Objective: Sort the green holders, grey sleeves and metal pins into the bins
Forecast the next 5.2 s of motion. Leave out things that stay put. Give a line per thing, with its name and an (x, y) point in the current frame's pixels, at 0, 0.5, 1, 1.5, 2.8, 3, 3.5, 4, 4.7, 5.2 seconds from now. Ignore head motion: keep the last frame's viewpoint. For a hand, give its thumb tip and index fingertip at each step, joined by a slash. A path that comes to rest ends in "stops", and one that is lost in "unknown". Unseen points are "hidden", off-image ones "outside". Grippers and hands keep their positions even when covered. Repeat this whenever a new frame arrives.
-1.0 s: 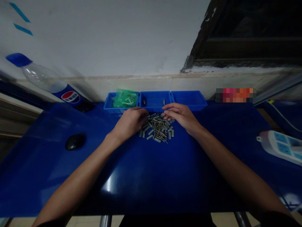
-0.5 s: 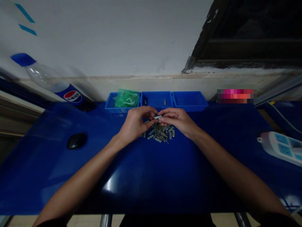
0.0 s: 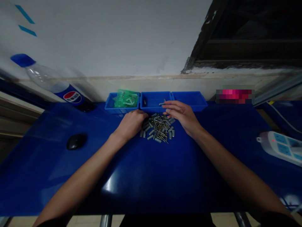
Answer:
grey sleeve: hidden (148, 115) (158, 118) (161, 103) hidden hidden hidden hidden hidden hidden
grey sleeve: hidden hidden hidden hidden (159, 117) (159, 119) (163, 101) hidden hidden hidden
grey sleeve: hidden hidden hidden hidden hidden hidden hidden hidden (159, 117) (162, 102)
left hand: (143, 120)/(148, 120) (146, 118)/(152, 115) (155, 120)/(154, 115) (146, 123)/(150, 124) (156, 122)/(156, 122) (153, 123)/(154, 121) (136, 129)/(145, 124) (140, 120)/(149, 114) (154, 120)/(155, 119) (142, 124)/(148, 124)
right hand: (166, 111)/(164, 104) (164, 113)/(163, 110) (159, 120)/(158, 118) (166, 111)/(164, 102) (160, 119)/(159, 116) (159, 120)/(160, 118) (164, 113)/(164, 105) (164, 112)/(163, 107) (160, 118)/(160, 115) (166, 111)/(163, 104)

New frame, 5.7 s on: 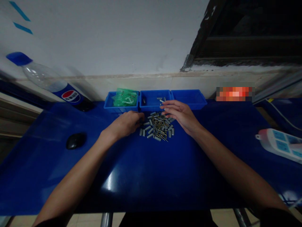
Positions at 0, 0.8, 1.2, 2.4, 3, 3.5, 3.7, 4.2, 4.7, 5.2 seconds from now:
grey sleeve: hidden (155, 115) (157, 116) (154, 99) stops
grey sleeve: hidden hidden hidden (155, 114) (163, 101) hidden hidden hidden hidden hidden
grey sleeve: hidden hidden hidden hidden hidden hidden hidden (140, 121) (156, 116) (165, 102)
left hand: (139, 123)/(144, 122) (157, 119)/(153, 118) (155, 122)/(156, 117) (153, 117)/(154, 114) (147, 128)/(149, 118) (142, 128)/(146, 123) (142, 125)/(146, 122) (140, 123)/(146, 119) (159, 120)/(152, 119) (147, 124)/(149, 120)
right hand: (164, 109)/(162, 105) (159, 116)/(158, 114) (159, 117)/(159, 114) (161, 115)/(159, 111) (164, 110)/(164, 104) (165, 111)/(162, 104) (164, 111)/(162, 105) (163, 111)/(162, 106) (160, 117)/(158, 115) (165, 110)/(166, 106)

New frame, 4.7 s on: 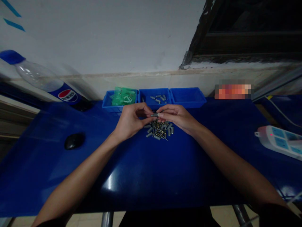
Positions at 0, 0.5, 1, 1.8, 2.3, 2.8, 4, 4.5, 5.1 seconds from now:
grey sleeve: (155, 115) (163, 101) hidden hidden hidden hidden hidden hidden hidden
grey sleeve: hidden hidden hidden (154, 115) (156, 115) (162, 100) hidden hidden hidden
grey sleeve: hidden hidden hidden hidden hidden hidden (158, 117) (163, 97) hidden
left hand: (158, 119)/(151, 117) (146, 123)/(147, 119) (144, 127)/(146, 125) (152, 118)/(155, 111) (155, 118)/(155, 114) unknown
right hand: (159, 116)/(156, 114) (164, 109)/(164, 104) (165, 107)/(164, 103) (158, 115)/(157, 112) (158, 116)/(158, 113) (164, 108)/(163, 99) (158, 117)/(157, 115) (164, 108)/(163, 100) (164, 109)/(163, 105)

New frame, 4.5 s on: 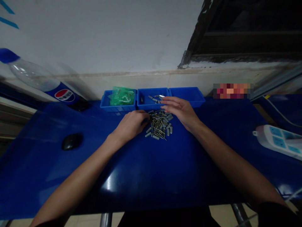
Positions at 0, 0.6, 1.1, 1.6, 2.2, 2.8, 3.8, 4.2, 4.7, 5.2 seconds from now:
grey sleeve: hidden hidden hidden hidden hidden hidden hidden (155, 114) (162, 95) hidden
left hand: (146, 122)/(150, 122) (144, 121)/(147, 122) (144, 122)/(147, 120) (153, 117)/(150, 116) (148, 119)/(151, 113) (144, 119)/(148, 117) (149, 112)/(151, 110) (156, 117)/(153, 116) (144, 116)/(152, 112) (143, 116)/(146, 115)
right hand: (163, 108)/(161, 100) (163, 108)/(162, 105) (162, 111)/(160, 109) (158, 115)/(157, 112) (160, 114)/(161, 112) (163, 107)/(162, 103) (162, 109)/(161, 106) (158, 115)/(157, 113) (164, 107)/(162, 98) (164, 107)/(162, 100)

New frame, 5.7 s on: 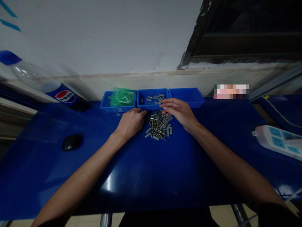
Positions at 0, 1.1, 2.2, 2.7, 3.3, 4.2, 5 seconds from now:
left hand: (143, 117)/(146, 115) (155, 116)/(154, 116) (149, 120)/(157, 117) (146, 117)/(149, 116) (147, 114)/(150, 111) (155, 117)/(157, 115) (150, 134)/(152, 133)
right hand: (163, 109)/(161, 104) (158, 114)/(158, 113) (165, 106)/(162, 102) (165, 106)/(163, 103) (163, 108)/(162, 104) (158, 118)/(159, 115) (163, 110)/(162, 106)

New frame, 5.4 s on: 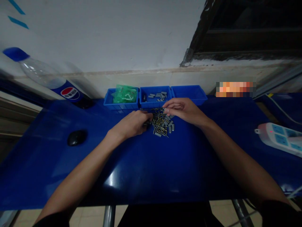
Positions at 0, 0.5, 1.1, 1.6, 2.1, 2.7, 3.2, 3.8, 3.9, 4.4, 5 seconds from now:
grey sleeve: hidden (152, 112) (159, 106) hidden hidden hidden hidden hidden hidden hidden hidden
grey sleeve: hidden hidden hidden hidden (149, 110) (160, 113) hidden hidden hidden hidden hidden
grey sleeve: (158, 134) (158, 134) (158, 134) (158, 134) (158, 134) (158, 134) (158, 134) (158, 116) (157, 111) (159, 112) hidden
left hand: (143, 126)/(151, 123) (154, 115)/(156, 111) (152, 120)/(152, 115) (150, 119)/(154, 120) (153, 113)/(156, 112) (157, 117)/(157, 117) (156, 135)/(160, 134) (158, 118)/(157, 117) (157, 114)/(154, 112) (158, 115)/(155, 112) (155, 114)/(157, 113)
right hand: (164, 112)/(163, 109) (162, 115)/(160, 110) (161, 110)/(162, 106) (167, 104)/(165, 99) (165, 105)/(163, 100) (159, 114)/(159, 113) (166, 104)/(165, 98) (165, 105)/(163, 102) (164, 106)/(162, 104) (160, 113)/(158, 110) (174, 122)/(176, 119)

